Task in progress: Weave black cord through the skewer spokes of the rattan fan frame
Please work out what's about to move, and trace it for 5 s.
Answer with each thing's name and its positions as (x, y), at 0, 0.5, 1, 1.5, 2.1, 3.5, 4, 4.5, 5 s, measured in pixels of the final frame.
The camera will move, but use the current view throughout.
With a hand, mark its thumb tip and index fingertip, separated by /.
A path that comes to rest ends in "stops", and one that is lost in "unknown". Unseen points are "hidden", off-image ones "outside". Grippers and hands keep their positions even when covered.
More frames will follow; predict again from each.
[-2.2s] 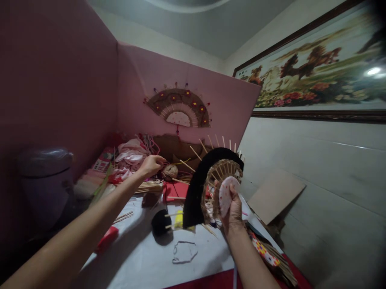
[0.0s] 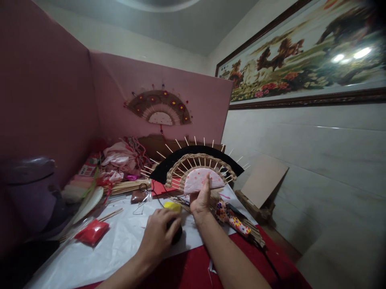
woven fan frame with skewer spokes: (197, 166) (206, 166) (202, 166) (190, 166) (174, 170) (165, 179) (161, 178) (141, 169) (131, 171)
ball of black cord: (174, 230) (130, 185) (144, 173) hidden hidden hidden hidden hidden hidden
black cord strand: (158, 197) (150, 193) (153, 183) hidden hidden hidden hidden hidden hidden
left hand: (180, 221)/(184, 213) (138, 187)/(133, 176) (169, 191)/(169, 194) (178, 191)/(176, 190) (161, 189)/(165, 180) (146, 185)/(161, 178) (144, 186)/(157, 178) (135, 183)/(141, 178) (127, 183)/(130, 182)
right hand: (209, 176)/(203, 172) (213, 175)/(209, 174) (210, 175)/(205, 172) (191, 181)/(186, 182) (164, 199)/(160, 192) unknown

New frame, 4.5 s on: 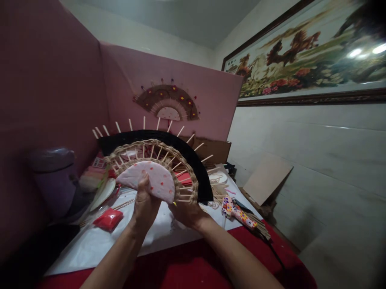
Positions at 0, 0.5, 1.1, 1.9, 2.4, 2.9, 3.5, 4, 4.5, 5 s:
woven fan frame with skewer spokes: (154, 161) (145, 163) (146, 163) (159, 165) (168, 167) (160, 164) (159, 164) (157, 165) (154, 162) (154, 164)
black cord strand: hidden hidden hidden (179, 196) hidden hidden (204, 178) (204, 179) (204, 184) (204, 189)
left hand: (149, 174)/(154, 170) (141, 174)/(144, 173) (142, 174)/(146, 174) (144, 174)/(151, 168) (151, 177)/(159, 170) (154, 178)/(154, 169) (152, 178)/(151, 172) (152, 178)/(151, 173) (152, 177)/(151, 171) (148, 176)/(148, 171)
right hand: (168, 206)/(165, 200) (174, 214)/(172, 191) (173, 212)/(174, 189) (197, 189)/(193, 195) unknown

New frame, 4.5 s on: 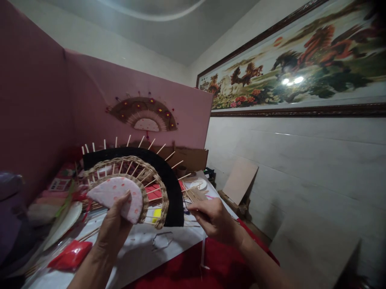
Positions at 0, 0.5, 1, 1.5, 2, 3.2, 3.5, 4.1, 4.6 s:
black cord strand: (185, 195) (186, 200) (184, 210) (187, 206) (186, 214) (190, 205) (191, 206) (185, 212) (186, 211)
right hand: (194, 213)/(186, 213) (199, 216)/(190, 213) (190, 223)/(182, 219) (204, 225)/(197, 223) (196, 235)/(189, 233) (204, 216)/(201, 214) (198, 212)/(196, 214) (181, 218)/(181, 219) (187, 225)/(187, 212)

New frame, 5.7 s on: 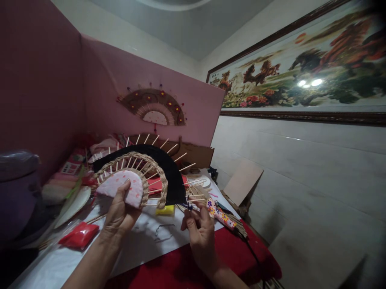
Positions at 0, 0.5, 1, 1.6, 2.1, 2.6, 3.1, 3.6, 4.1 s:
woven fan frame with skewer spokes: (138, 171) (143, 171) (146, 180) (148, 180) (153, 177) (150, 183) (151, 182) (150, 185) (149, 185)
left hand: (132, 183)/(132, 178) (140, 187)/(138, 178) (144, 192)/(144, 184) (168, 199)/(168, 187) (172, 201)/(172, 187) (166, 201)/(167, 190) (168, 200)/(170, 190) (170, 204)/(171, 193) (170, 206)/(171, 193)
right hand: (187, 212)/(186, 204) (183, 204)/(182, 217) (181, 211)/(178, 218) (185, 212)/(181, 219) (193, 216)/(189, 225) (185, 212)/(185, 228) (184, 213)/(185, 226) (183, 212)/(182, 221) (200, 197)/(197, 199)

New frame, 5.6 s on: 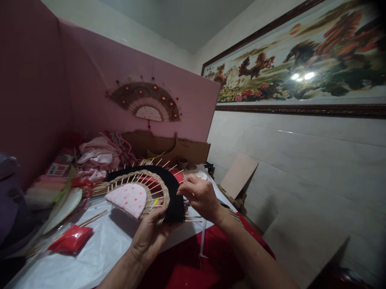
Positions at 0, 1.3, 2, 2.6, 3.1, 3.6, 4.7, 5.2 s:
woven fan frame with skewer spokes: (145, 186) (145, 186) (150, 178) (155, 176) (157, 174) (148, 173) hidden (120, 189)
black cord strand: (184, 202) (185, 193) (190, 184) (196, 177) (194, 173) (190, 191) hidden hidden
left hand: (172, 205)/(173, 194) (170, 205)/(170, 193) (175, 208)/(168, 192) (178, 214)/(177, 195) (178, 216)/(180, 194) (172, 208)/(172, 186) unknown
right hand: (179, 192)/(178, 193) (188, 190)/(189, 193) (193, 175)/(193, 177) (194, 163)/(199, 164) (191, 169)/(193, 174) (188, 188)/(187, 191) (142, 232)/(132, 215) (167, 193)/(158, 189)

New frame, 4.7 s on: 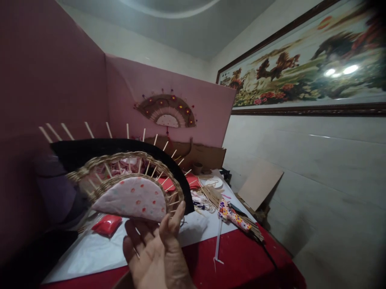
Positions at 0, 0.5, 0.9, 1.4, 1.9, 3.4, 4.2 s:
woven fan frame with skewer spokes: hidden (146, 184) (185, 202) (191, 203) (194, 201) stops
black cord strand: hidden hidden hidden (158, 198) (159, 193) (165, 193) (166, 186)
right hand: (164, 220)/(154, 207) (183, 192)/(176, 188) (198, 177)/(188, 178) (203, 181)/(200, 186) (206, 179)/(202, 185) (210, 178)/(203, 184) (210, 179)/(203, 183)

